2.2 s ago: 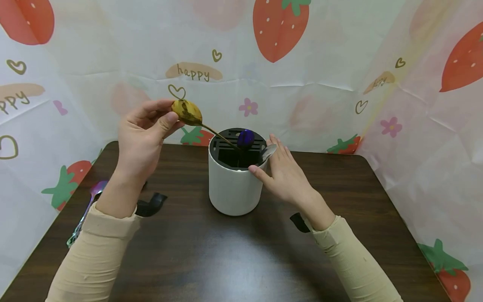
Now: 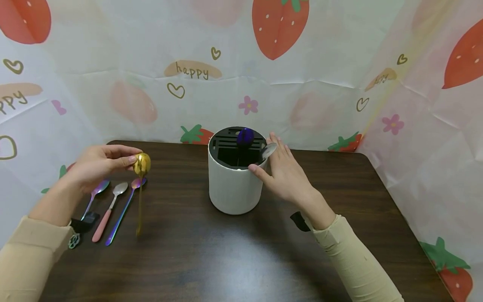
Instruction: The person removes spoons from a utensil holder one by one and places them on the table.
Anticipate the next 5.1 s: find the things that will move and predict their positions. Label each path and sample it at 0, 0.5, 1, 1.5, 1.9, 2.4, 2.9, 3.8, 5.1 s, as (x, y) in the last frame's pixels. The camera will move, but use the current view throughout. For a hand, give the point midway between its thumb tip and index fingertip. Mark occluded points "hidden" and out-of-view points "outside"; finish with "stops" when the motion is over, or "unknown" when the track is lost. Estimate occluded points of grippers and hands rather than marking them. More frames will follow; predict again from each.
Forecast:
gold spoon: (140, 191) (141, 200) (141, 203) (142, 206) (143, 207) (142, 208) (153, 188) stops
left hand: (145, 156) (151, 162) (156, 166) (160, 168) (162, 171) (160, 173) (159, 173) (166, 145) (238, 135)

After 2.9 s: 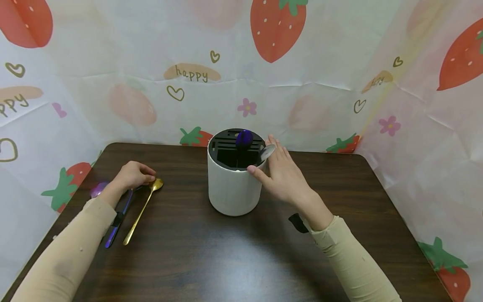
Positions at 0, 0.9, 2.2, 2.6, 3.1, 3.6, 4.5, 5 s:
dark purple spoon: (244, 141) (244, 141) (244, 141) (245, 139) (244, 142) (238, 141) (220, 135) (211, 131)
left hand: (159, 175) (166, 147) (237, 136) (241, 136) (240, 139) (231, 135) (209, 123) (192, 114)

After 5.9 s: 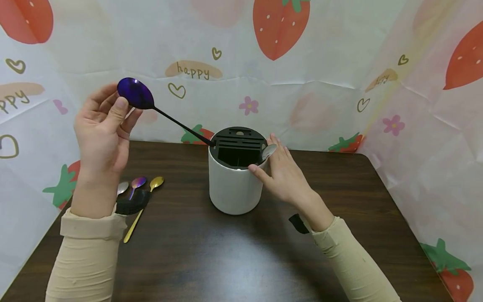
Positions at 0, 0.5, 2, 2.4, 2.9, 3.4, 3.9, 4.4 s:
dark purple spoon: (165, 114) (157, 140) (160, 200) (160, 204) stops
left hand: (129, 96) (130, 118) (170, 164) (173, 168) (176, 170) (173, 172) (173, 170) (177, 145)

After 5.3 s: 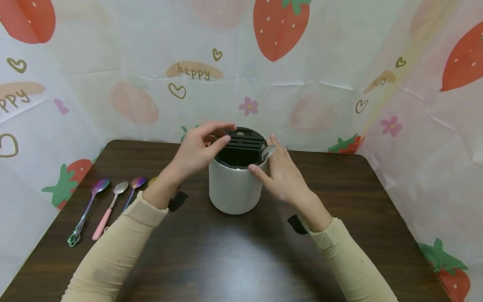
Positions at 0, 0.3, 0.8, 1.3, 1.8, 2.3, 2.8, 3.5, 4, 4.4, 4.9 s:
silver spoon with black patterned handle: (267, 154) (267, 154) (267, 154) (268, 153) (266, 151) (261, 150) (258, 149) (241, 134) (221, 119) (191, 106) (164, 120)
left hand: (230, 134) (248, 140) (259, 147) (261, 148) (258, 146) (254, 145) (250, 144) (230, 122) (198, 100) (164, 85) (139, 97)

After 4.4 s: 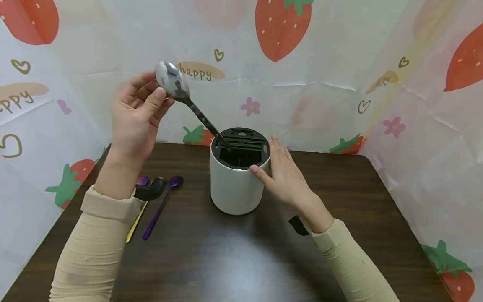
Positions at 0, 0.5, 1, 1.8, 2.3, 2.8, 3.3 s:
silver spoon with black patterned handle: (192, 107) (166, 121) (177, 154) (191, 191) (188, 201) (188, 207) (188, 210)
left hand: (166, 86) (141, 98) (161, 129) (189, 160) (190, 168) (194, 173) (194, 175)

